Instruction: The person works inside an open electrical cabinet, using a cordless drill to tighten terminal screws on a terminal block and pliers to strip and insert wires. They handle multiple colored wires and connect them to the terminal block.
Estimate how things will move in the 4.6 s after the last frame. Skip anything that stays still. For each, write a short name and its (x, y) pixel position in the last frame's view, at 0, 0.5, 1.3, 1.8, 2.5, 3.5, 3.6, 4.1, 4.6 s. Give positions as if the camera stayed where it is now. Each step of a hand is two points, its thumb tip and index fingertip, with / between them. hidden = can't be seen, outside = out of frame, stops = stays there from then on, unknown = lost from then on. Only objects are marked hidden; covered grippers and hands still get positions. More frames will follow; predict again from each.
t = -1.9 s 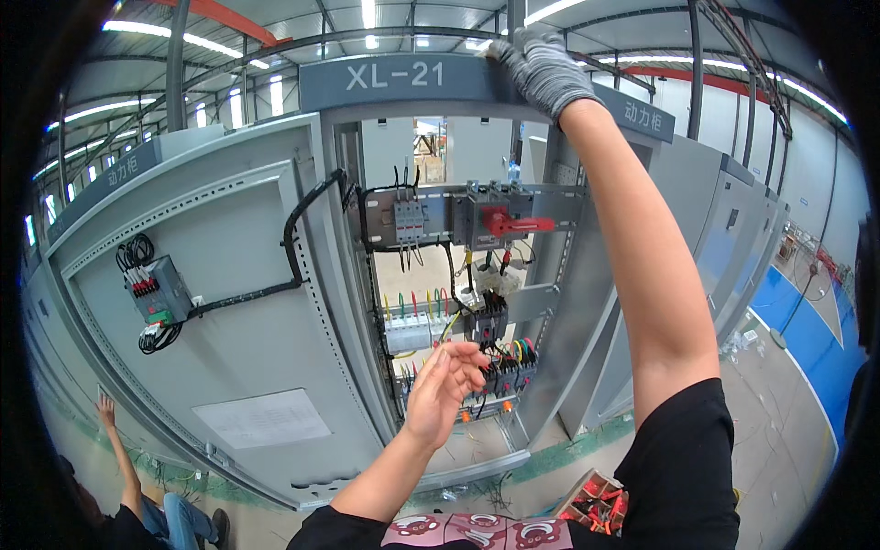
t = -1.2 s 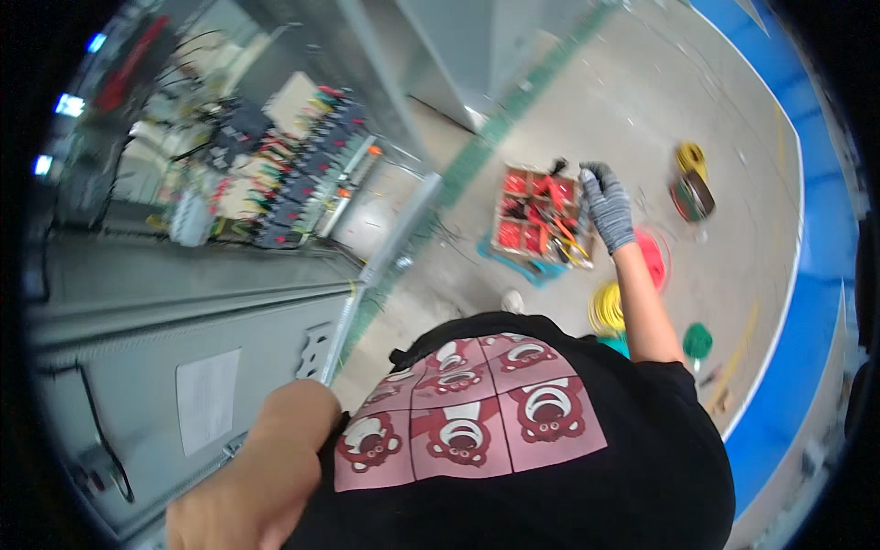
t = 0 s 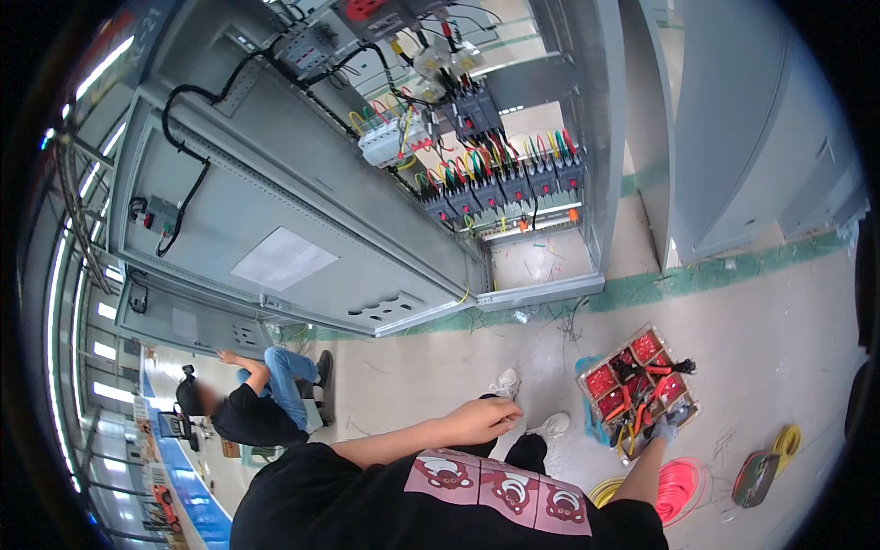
gray cordless screwdriver: (678, 415) (686, 426) (481, 243) (468, 216) (464, 156) (499, 120) stops
clear plastic terminal cover: hidden hidden hidden hidden (446, 64) (472, 69) stops
left hand: (512, 423)/(519, 413) (525, 351)/(535, 339) (442, 186)/(453, 183) (427, 192)/(440, 188) (433, 124)/(445, 114) (465, 72)/(474, 78) stops
right hand: (662, 410)/(665, 419) (669, 423)/(671, 424) (468, 243)/(474, 244) (451, 214)/(463, 219) (452, 162)/(472, 157) (501, 117)/(495, 130) stops

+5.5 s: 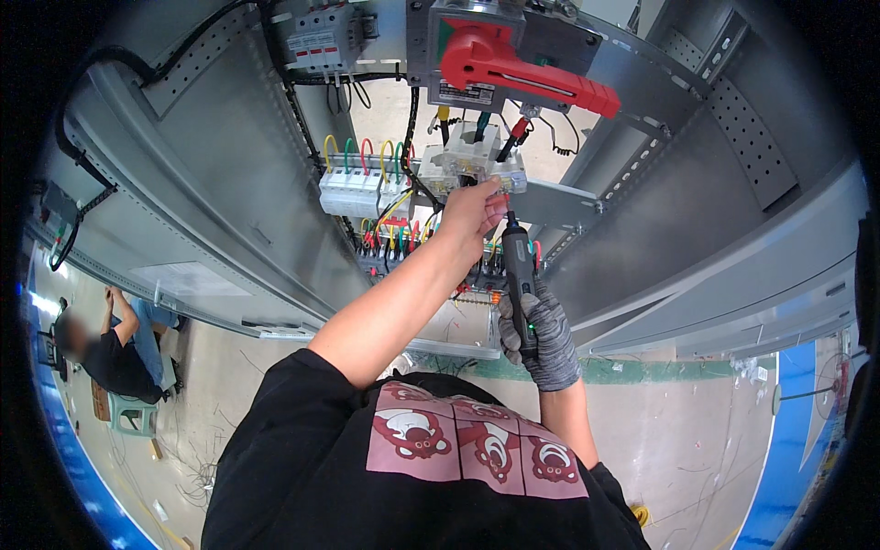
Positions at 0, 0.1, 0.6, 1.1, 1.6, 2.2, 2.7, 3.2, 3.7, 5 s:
gray cordless screwdriver: (520, 285) (520, 285) (512, 326) (427, 329) (406, 299) (426, 306) (444, 317) (524, 299) (522, 284) (522, 279)
clear plastic terminal cover: (507, 183) (508, 184) (501, 216) (383, 223) (327, 179) (325, 174) (335, 174) hidden hidden hidden
left hand: (496, 179)/(499, 187) (496, 179)/(499, 187) (483, 214)/(491, 209) (379, 226)/(384, 220) (332, 172)/(331, 175) (333, 174)/(321, 169) (343, 182)/(318, 167) (431, 220)/(432, 202) (506, 167)/(513, 190) (507, 169)/(511, 180)
right hand: (528, 291)/(514, 292) (527, 291)/(515, 294) (528, 341)/(504, 344) (437, 347)/(424, 319) (411, 312)/(402, 291) (434, 320)/(423, 301) (447, 328)/(438, 306) (516, 323)/(513, 307) (525, 296)/(517, 286) (531, 300)/(517, 282)

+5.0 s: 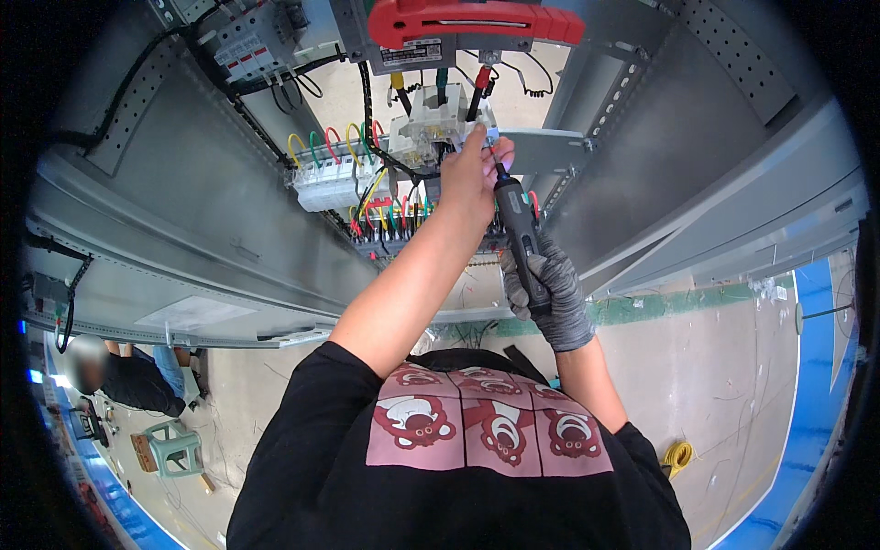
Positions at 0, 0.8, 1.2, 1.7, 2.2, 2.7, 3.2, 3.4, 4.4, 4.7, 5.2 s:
gray cordless screwdriver: (520, 236) (519, 240) (519, 237) (521, 238) (521, 238) (508, 281) (516, 329) (531, 342) (553, 340) (548, 334) (539, 329)
small terminal screw: hidden hidden hidden (491, 143) (493, 142) (487, 180) (520, 221) (539, 230) (557, 228) (550, 226) (536, 218)
black wires with red terminals: (441, 215) (441, 215) (441, 215) (441, 215) (441, 215) (441, 215) (441, 215) (441, 215) (460, 214) (472, 167) (444, 208)
left hand: (481, 125)/(489, 135) (482, 127)/(490, 136) (482, 134)/(493, 137) (483, 144)/(491, 140) (487, 143)/(494, 137) (479, 181)/(473, 176) (516, 220)/(512, 212) (538, 236)/(535, 228) (453, 216)/(460, 204) (467, 187)/(465, 185) (435, 206)/(433, 190)
right hand: (533, 257)/(516, 240) (523, 250)/(510, 238) (527, 248)/(514, 238) (529, 251)/(516, 240) (533, 251)/(516, 238) (506, 284)/(514, 244) (513, 267)/(526, 223) (532, 281)/(543, 235) (551, 280)/(563, 236) (545, 275)/(555, 230) (534, 268)/(543, 222)

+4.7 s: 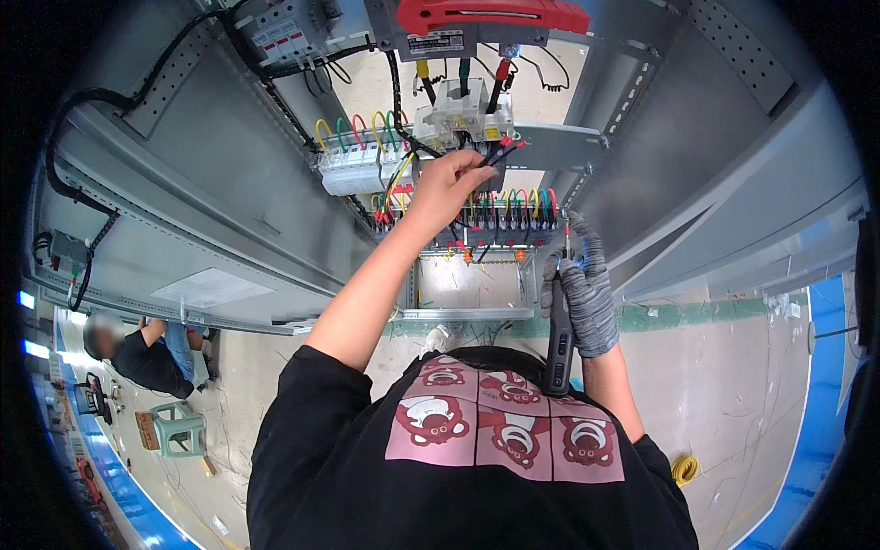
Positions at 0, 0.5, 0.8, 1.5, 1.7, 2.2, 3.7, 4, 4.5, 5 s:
gray cordless screwdriver: (561, 323) (552, 318) (542, 293) (464, 261) (467, 262) (478, 261) (485, 262) (500, 257) stops
black wires with red terminals: (492, 157) (464, 197) (477, 201) (394, 207) (414, 204) (406, 237) (410, 240) (426, 234) (429, 234) (435, 228)
yellow and black wire pair: (396, 175) (396, 175) (396, 175) (396, 175) (396, 175) (396, 175) (396, 175) (396, 175) (391, 186) (399, 194)
left hand: (487, 176)/(485, 175) (455, 194)/(454, 179) (473, 181)/(473, 185) (390, 235)/(384, 233) (410, 222)/(404, 228) (373, 278)/(364, 280) (383, 202)/(387, 202) (412, 220)/(413, 241) (354, 169)/(358, 167) (381, 217)/(384, 231)
right hand: (559, 263)/(571, 220) (549, 256)/(559, 213) (532, 231)/(537, 186) (422, 196)/(412, 167) (426, 194)/(418, 163) (432, 194)/(428, 165) (436, 199)/(431, 162) (458, 191)/(452, 158) (462, 191)/(458, 159) (464, 186)/(463, 154)

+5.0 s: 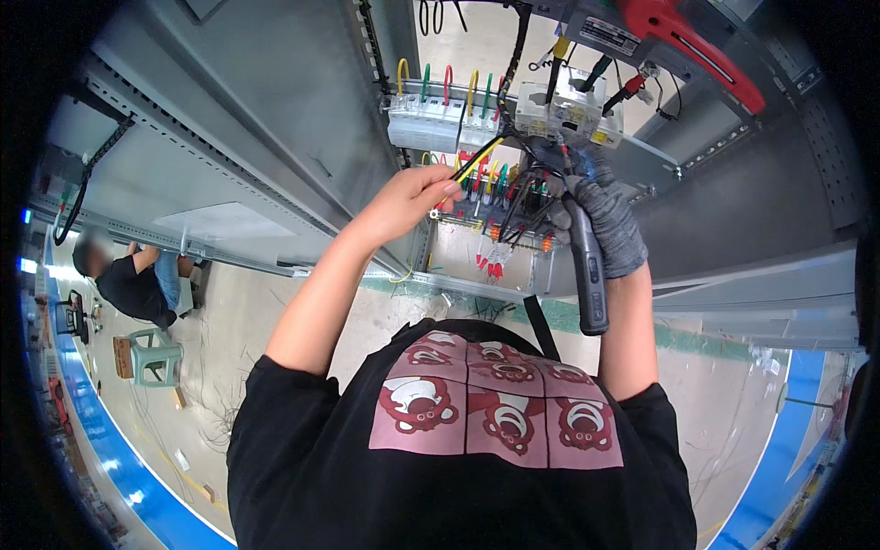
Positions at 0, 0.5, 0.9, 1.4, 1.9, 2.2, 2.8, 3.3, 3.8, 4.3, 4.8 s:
gray cordless screwdriver: (586, 261) (579, 255) (588, 289) (584, 328) (579, 337) (573, 336) (568, 327) (592, 317) (592, 319) (602, 339) (591, 333)
black wires with red terminals: (520, 213) (522, 212) (533, 219) (545, 223) (546, 219) (548, 210) (569, 218) (570, 193) (580, 206) (585, 188) (588, 197)
left hand: (457, 184)/(453, 199) (509, 202)/(518, 196) (532, 231)/(536, 211) (537, 232)/(541, 209) (536, 223)/(541, 204) (529, 215)/(540, 195) (585, 206)/(588, 199) (531, 175)/(537, 167) (554, 221)/(564, 215) (589, 211)/(590, 205) (587, 215)/(587, 210)
right hand: (567, 182)/(564, 146) (560, 172)/(558, 139) (580, 209)/(586, 174) (584, 260)/(589, 215) (574, 275)/(570, 231) (569, 268)/(572, 224) (577, 264)/(588, 222) (601, 259)/(613, 206) (598, 256)/(615, 209) (621, 280)/(632, 236) (607, 269)/(622, 225)

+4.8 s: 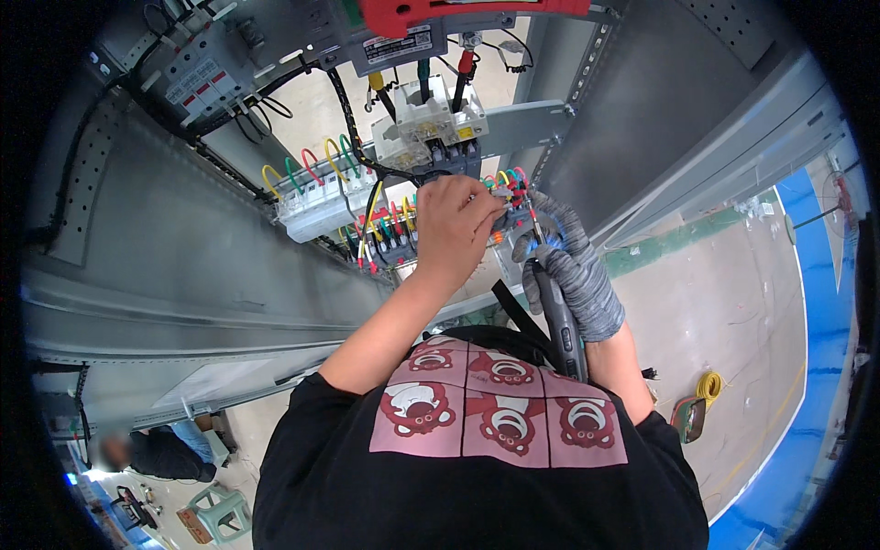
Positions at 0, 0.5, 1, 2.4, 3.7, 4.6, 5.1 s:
gray cordless screwdriver: (558, 319) (564, 317) (567, 286) (521, 247) (522, 262) (525, 227) (540, 215)
small terminal screw: (527, 195) (526, 203) (520, 163) (484, 141) (488, 165) hidden hidden
black wires with red terminals: (487, 195) (492, 208) (481, 183) (471, 168) (462, 173) (422, 182) (419, 185)
left hand: (496, 212)/(492, 209) (494, 218)/(492, 215) (493, 190)/(490, 174) (485, 164)/(485, 150) (485, 175)/(486, 165) (475, 154)/(474, 137) (474, 153)/(473, 134)
right hand: (540, 253)/(534, 201) (542, 255)/(530, 207) (540, 208)/(529, 167) (486, 173)/(490, 139) (517, 272)/(515, 237) (520, 229)/(509, 210) (539, 211)/(524, 218)

